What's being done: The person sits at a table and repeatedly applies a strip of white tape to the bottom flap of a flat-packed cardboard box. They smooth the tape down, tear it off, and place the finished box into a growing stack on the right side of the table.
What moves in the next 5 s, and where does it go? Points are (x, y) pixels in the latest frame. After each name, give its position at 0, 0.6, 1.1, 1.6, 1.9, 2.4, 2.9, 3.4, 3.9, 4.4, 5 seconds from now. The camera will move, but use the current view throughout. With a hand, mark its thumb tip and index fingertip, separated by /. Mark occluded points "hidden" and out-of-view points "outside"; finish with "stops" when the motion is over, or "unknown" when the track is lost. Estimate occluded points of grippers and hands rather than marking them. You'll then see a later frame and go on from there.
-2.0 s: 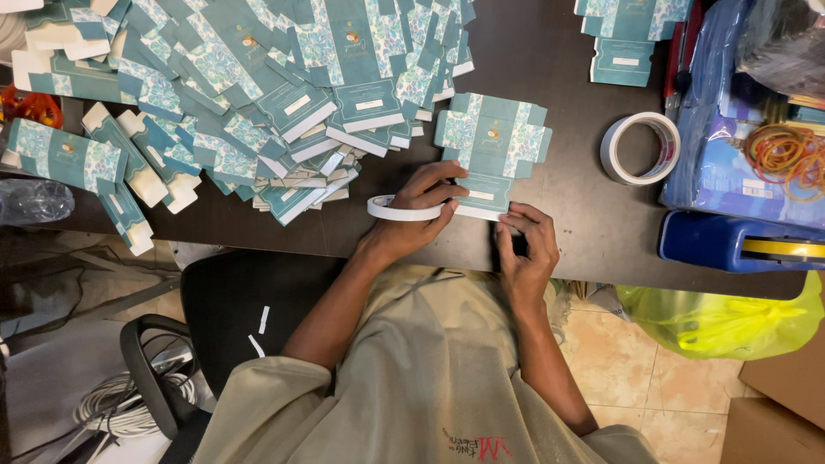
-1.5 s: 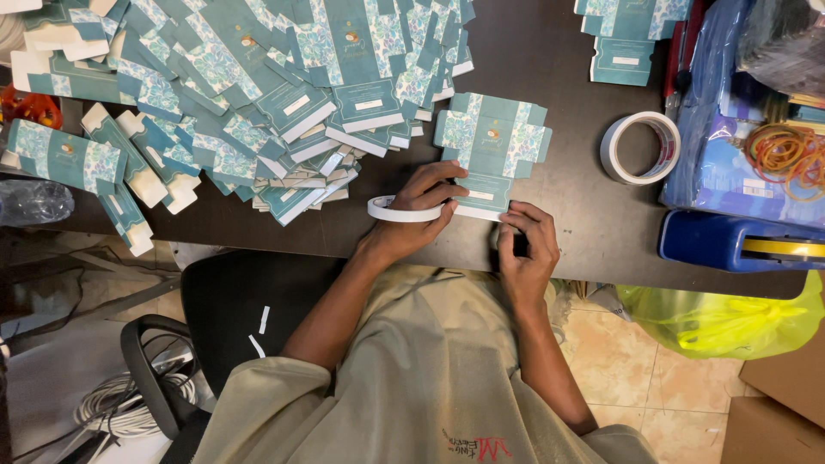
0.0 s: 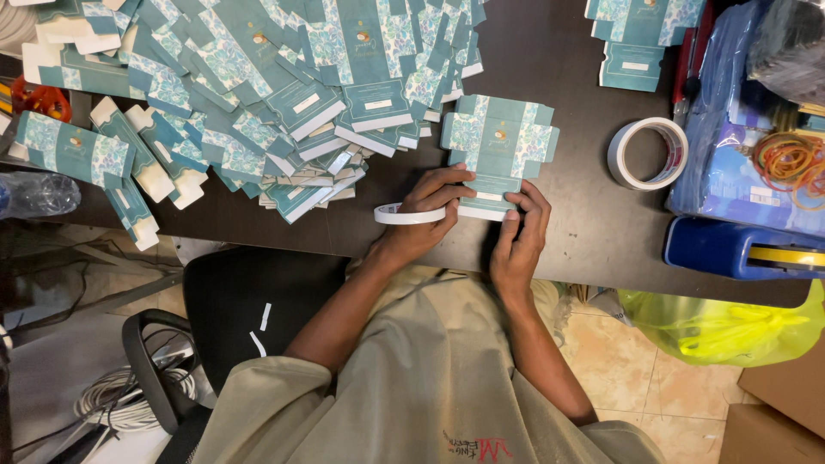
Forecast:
thin white tape roll: (409, 214) (409, 212) (411, 215) (413, 210) (409, 215) (419, 207) (422, 170) (405, 188) (322, 198) (415, 235) (421, 235)
flat teal cardboard box: (498, 148) (498, 148) (498, 148) (498, 148) (498, 148) (498, 148) (496, 140) (496, 128) (371, 58) stops
left hand: (455, 198)/(477, 195) (453, 199)/(473, 198) (454, 202)/(476, 199) (452, 211)/(483, 199) (445, 216)/(480, 203) (479, 221)/(481, 202) (478, 182)/(471, 186) (468, 176)/(470, 168) (405, 182)/(391, 135) (437, 240)/(448, 157) (486, 231)/(478, 219)
right hand: (518, 210)/(509, 197) (465, 199)/(489, 176) (467, 201)/(481, 183) (467, 201)/(481, 185) (469, 201)/(482, 184) (524, 208)/(513, 190) (537, 211)/(532, 188) (543, 212)/(557, 185) (534, 207)/(545, 184) (481, 236)/(469, 222) (512, 220)/(524, 206)

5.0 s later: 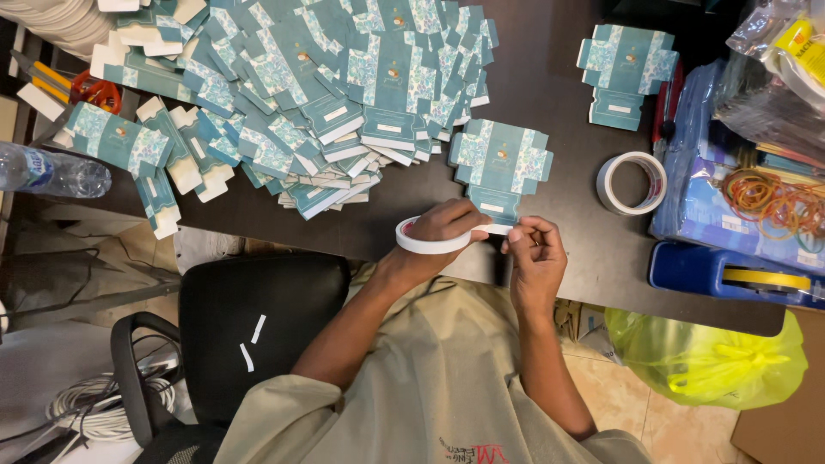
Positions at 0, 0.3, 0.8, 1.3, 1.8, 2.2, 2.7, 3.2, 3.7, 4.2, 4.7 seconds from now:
thin white tape roll: (432, 236) (438, 234) (442, 232) (450, 234) (451, 234) (450, 234) (424, 207) (420, 213) stops
left hand: (491, 235)/(485, 225) (489, 226)/(483, 217) (489, 228)/(488, 218) (492, 226)/(491, 219) (493, 226)/(490, 221) (492, 226)/(491, 221) (475, 203)/(488, 204) (469, 207)/(487, 205) stops
right hand: (514, 231)/(525, 220) (527, 228)/(531, 218) (512, 233)/(523, 219) (519, 234)/(523, 217) (522, 232)/(523, 217) (521, 226)/(521, 217) (518, 225)/(523, 221) (516, 224)/(521, 220) (516, 224)/(523, 220) (515, 222)/(525, 215) (474, 211)/(494, 189)

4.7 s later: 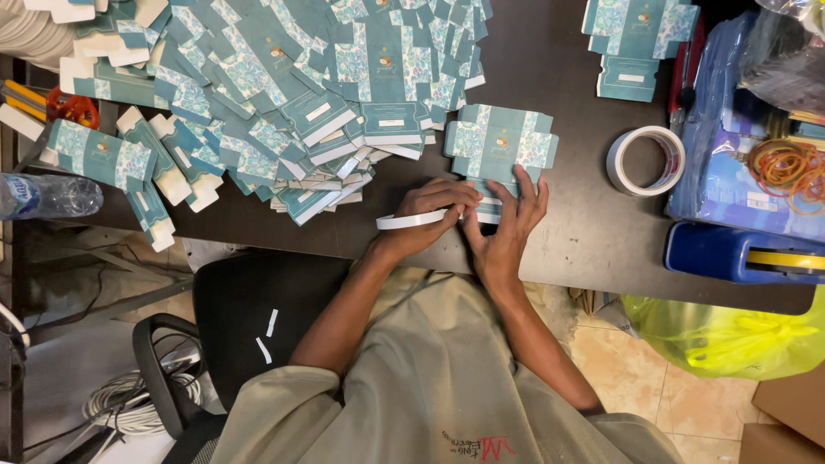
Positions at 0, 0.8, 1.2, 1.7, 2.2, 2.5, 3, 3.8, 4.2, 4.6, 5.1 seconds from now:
thin white tape roll: (411, 220) (410, 227) (423, 228) (426, 219) (350, 225) (301, 229) (330, 220) (405, 232) (436, 230) (448, 262) (427, 244)
flat teal cardboard box: (500, 155) (500, 155) (500, 155) (496, 149) (424, 61) (341, 54) (309, 44) stops
left hand: (464, 202)/(479, 206) (457, 209)/(481, 205) (486, 226)/(482, 205) (487, 200)/(482, 200) (406, 155)/(411, 152) (335, 149)/(336, 143) (365, 162)/(364, 138) (462, 197)/(482, 193) (430, 215)/(499, 174) (504, 247)/(512, 227) (495, 236)/(492, 226)
right hand: (472, 206)/(491, 182) (503, 206)/(510, 187) (543, 211)/(535, 192) (553, 214)/(542, 194) (551, 214)/(538, 193) (550, 214)/(537, 195) (546, 213)/(532, 193) (549, 210)/(534, 192) (550, 225)/(558, 214) (498, 253)/(497, 241) (530, 238)/(541, 220)

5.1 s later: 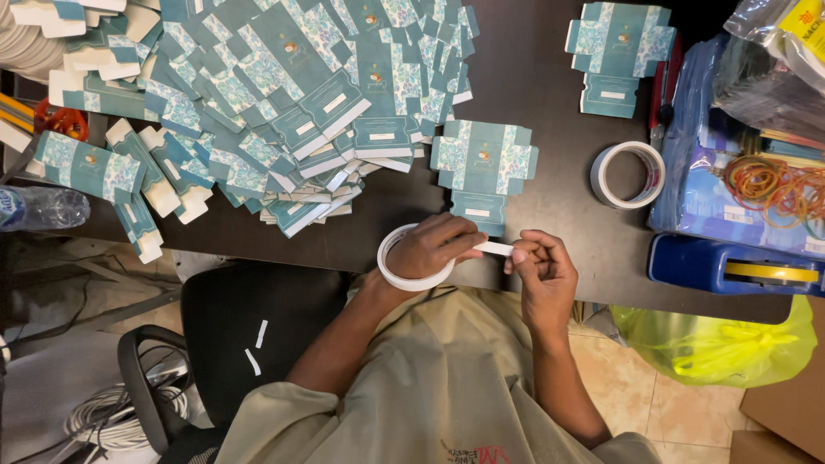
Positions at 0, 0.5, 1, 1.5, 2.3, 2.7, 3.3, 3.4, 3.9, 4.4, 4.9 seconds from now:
thin white tape roll: (415, 256) (421, 249) (422, 250) (424, 248) (405, 229) (402, 231) (402, 232) (402, 231) (402, 235) (393, 228) (393, 229)
left hand: (482, 249)/(479, 239) (481, 234)/(477, 224) (480, 235)/(478, 224) (482, 233)/(477, 224) (464, 221)/(471, 212) (456, 216)/(472, 213) (455, 216)/(473, 216) (455, 216)/(473, 216) (454, 216)/(471, 216) (441, 213)/(451, 207) (440, 213)/(449, 206)
right hand: (517, 251)/(528, 233) (500, 238)/(511, 222) (499, 234)/(508, 224) (500, 233)/(509, 224) (502, 224)/(509, 224) (503, 225)/(509, 225) (503, 224)/(509, 225) (504, 224)/(509, 225) (472, 218)/(492, 199) (463, 216)/(473, 199) (451, 212)/(461, 196)

